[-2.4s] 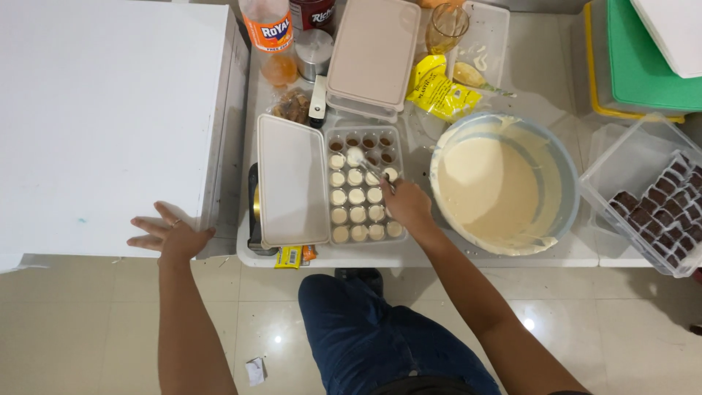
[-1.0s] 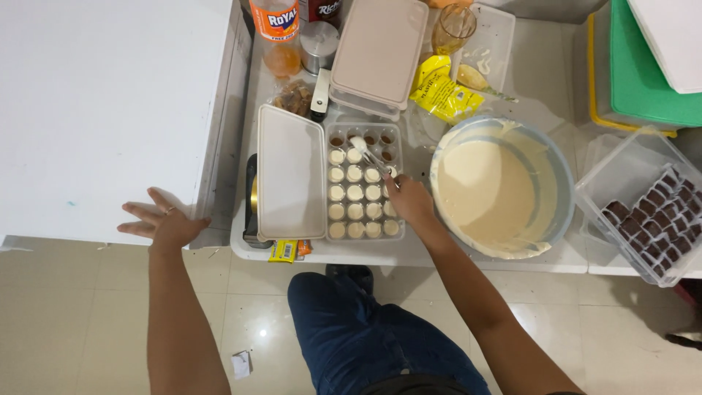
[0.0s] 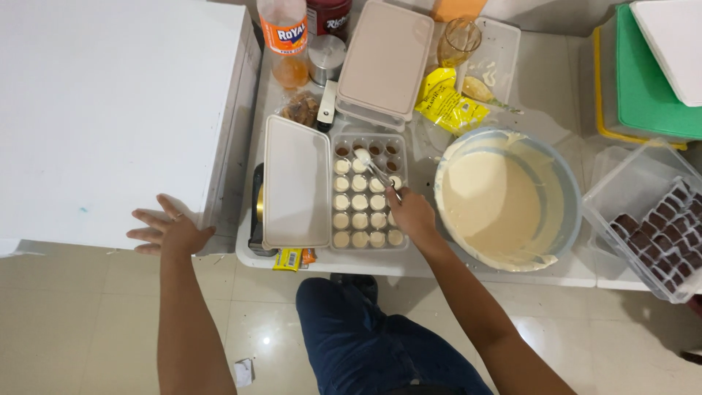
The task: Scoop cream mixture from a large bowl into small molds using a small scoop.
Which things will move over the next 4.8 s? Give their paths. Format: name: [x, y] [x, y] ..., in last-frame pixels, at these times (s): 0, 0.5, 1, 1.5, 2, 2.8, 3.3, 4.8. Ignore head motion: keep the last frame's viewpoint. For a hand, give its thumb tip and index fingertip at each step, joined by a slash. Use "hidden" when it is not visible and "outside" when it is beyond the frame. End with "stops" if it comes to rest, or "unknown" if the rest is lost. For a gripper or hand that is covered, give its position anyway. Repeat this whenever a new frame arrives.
small metal cookie scoop: [382, 177] [388, 190] [495, 196] [504, 203] [513, 213] [496, 270] [474, 273] [390, 190]
right hand: [387, 188]/[397, 199] [399, 186]/[381, 208] [507, 209]/[470, 213] [502, 195]/[503, 221] [528, 221]/[499, 235] [508, 282]/[474, 280] [487, 286]/[452, 287] [399, 203]/[397, 217]

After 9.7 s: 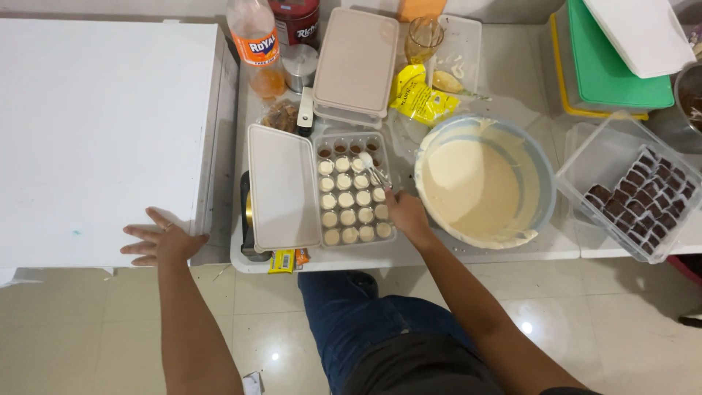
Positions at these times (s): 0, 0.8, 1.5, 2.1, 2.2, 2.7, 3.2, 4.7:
small metal cookie scoop: [381, 181] [441, 187] [461, 186] [488, 220] [482, 226] [468, 247] [475, 281] [390, 184]
left hand: [208, 236]/[146, 211] [208, 237]/[145, 213] [204, 240]/[137, 218] [202, 239]/[138, 215] [203, 240]/[140, 215] [203, 240]/[138, 216] [194, 236]/[131, 209] [204, 240]/[139, 216]
right hand: [388, 190]/[396, 205] [460, 194]/[424, 200] [474, 182]/[464, 198] [506, 229]/[481, 236] [500, 239]/[475, 243] [484, 259]/[458, 262] [493, 293]/[465, 296] [399, 190]/[386, 201]

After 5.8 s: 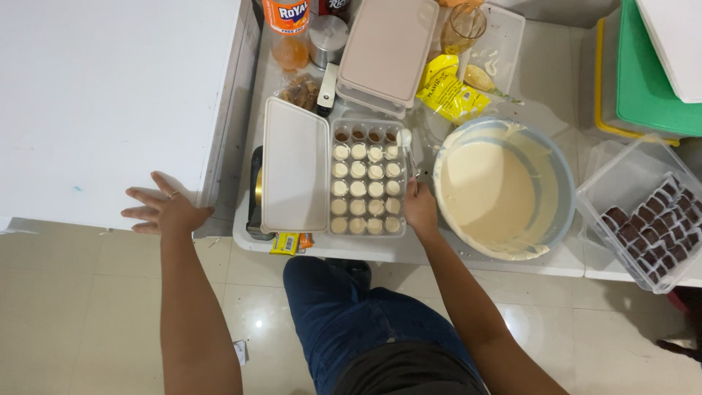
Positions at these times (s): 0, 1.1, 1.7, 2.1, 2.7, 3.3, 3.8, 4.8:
small metal cookie scoop: [411, 168] [409, 171] [410, 173] [412, 167] [409, 180] [548, 206] [476, 194] [491, 243]
right hand: [412, 179]/[411, 191] [411, 182]/[418, 195] [409, 182]/[419, 194] [413, 183]/[415, 191] [423, 184]/[401, 194] [550, 215]/[547, 220] [486, 191]/[484, 210] [504, 257]/[480, 257]

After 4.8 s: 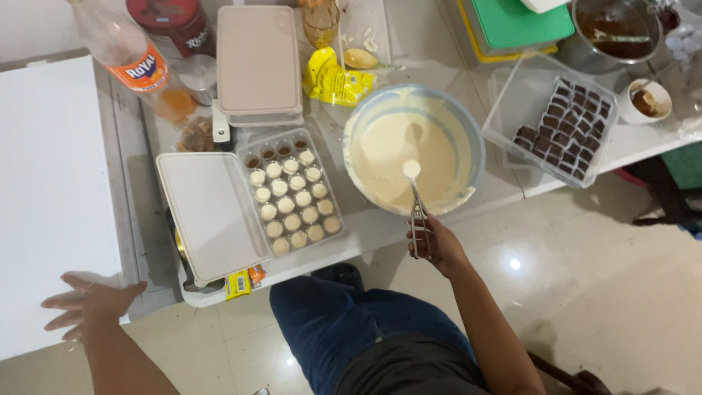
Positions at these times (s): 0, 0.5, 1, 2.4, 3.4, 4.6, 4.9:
small metal cookie scoop: [418, 206] [382, 195] [364, 206] [278, 179] [273, 170] [275, 172] [281, 177]
right hand: [433, 215]/[414, 224] [396, 206]/[379, 213] [375, 213]/[365, 220] [291, 181]/[283, 194] [282, 179]/[292, 181] [284, 179]/[297, 184] [298, 172]/[285, 194]

